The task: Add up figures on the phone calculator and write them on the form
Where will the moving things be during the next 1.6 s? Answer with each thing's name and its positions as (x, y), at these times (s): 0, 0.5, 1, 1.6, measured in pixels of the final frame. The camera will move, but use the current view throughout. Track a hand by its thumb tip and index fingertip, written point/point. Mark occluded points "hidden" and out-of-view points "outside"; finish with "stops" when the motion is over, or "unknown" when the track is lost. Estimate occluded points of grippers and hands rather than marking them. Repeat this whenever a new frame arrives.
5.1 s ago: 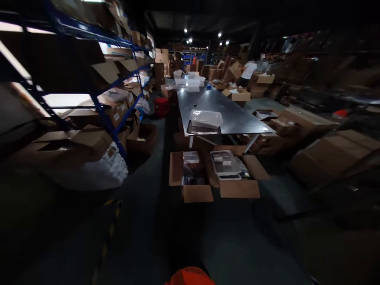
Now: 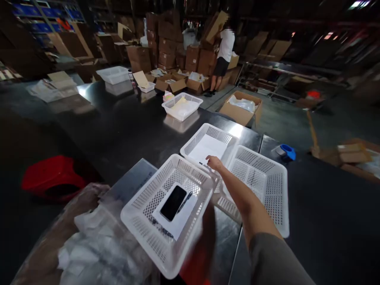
white perforated plastic basket: (168, 212) (171, 213) (173, 210) (177, 206)
right hand: (206, 162)/(204, 161) (191, 164)/(195, 166) (195, 165)/(193, 165) (208, 150)/(204, 151)

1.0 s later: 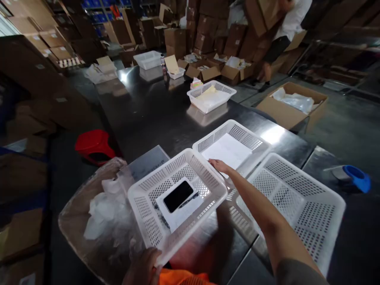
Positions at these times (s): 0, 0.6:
left hand: (158, 256)/(162, 247) (175, 211)/(172, 190)
right hand: (210, 164)/(207, 163) (227, 152)/(223, 152)

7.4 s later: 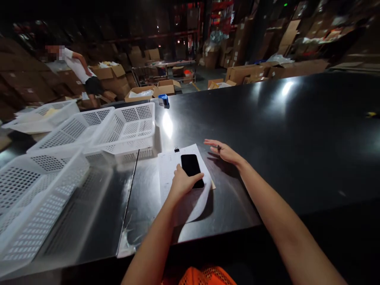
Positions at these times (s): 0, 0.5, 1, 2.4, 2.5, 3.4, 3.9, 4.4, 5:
black and clear pen: (218, 148) (225, 153) (220, 158) stops
left hand: (202, 174)/(183, 166) (237, 229)/(225, 196) (232, 244)/(227, 205) (231, 240)/(228, 208) (231, 238)/(228, 208) (228, 229)/(230, 212) stops
right hand: (211, 149)/(205, 146) (226, 153)/(221, 144) (195, 173)/(191, 170) (199, 168)/(192, 169) (198, 167)/(191, 167) (193, 173)/(187, 171) (199, 168)/(197, 172) (198, 172)/(193, 173) (198, 180)/(196, 183)

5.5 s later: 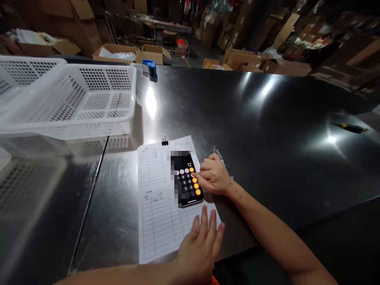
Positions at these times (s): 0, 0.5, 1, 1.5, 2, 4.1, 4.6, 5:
left hand: (220, 251)/(222, 224) (221, 251)/(223, 225) (220, 254)/(223, 225) (220, 256)/(223, 225) (220, 252)/(222, 224) (219, 228)/(227, 221) (217, 261)/(226, 225) (219, 260)/(225, 225)
right hand: (195, 173)/(201, 181) (199, 184)/(200, 189) (201, 188)/(210, 195) (203, 169)/(207, 177) (198, 175)/(197, 180) (217, 162)/(259, 146) (196, 179)/(189, 178) (193, 185)/(185, 184)

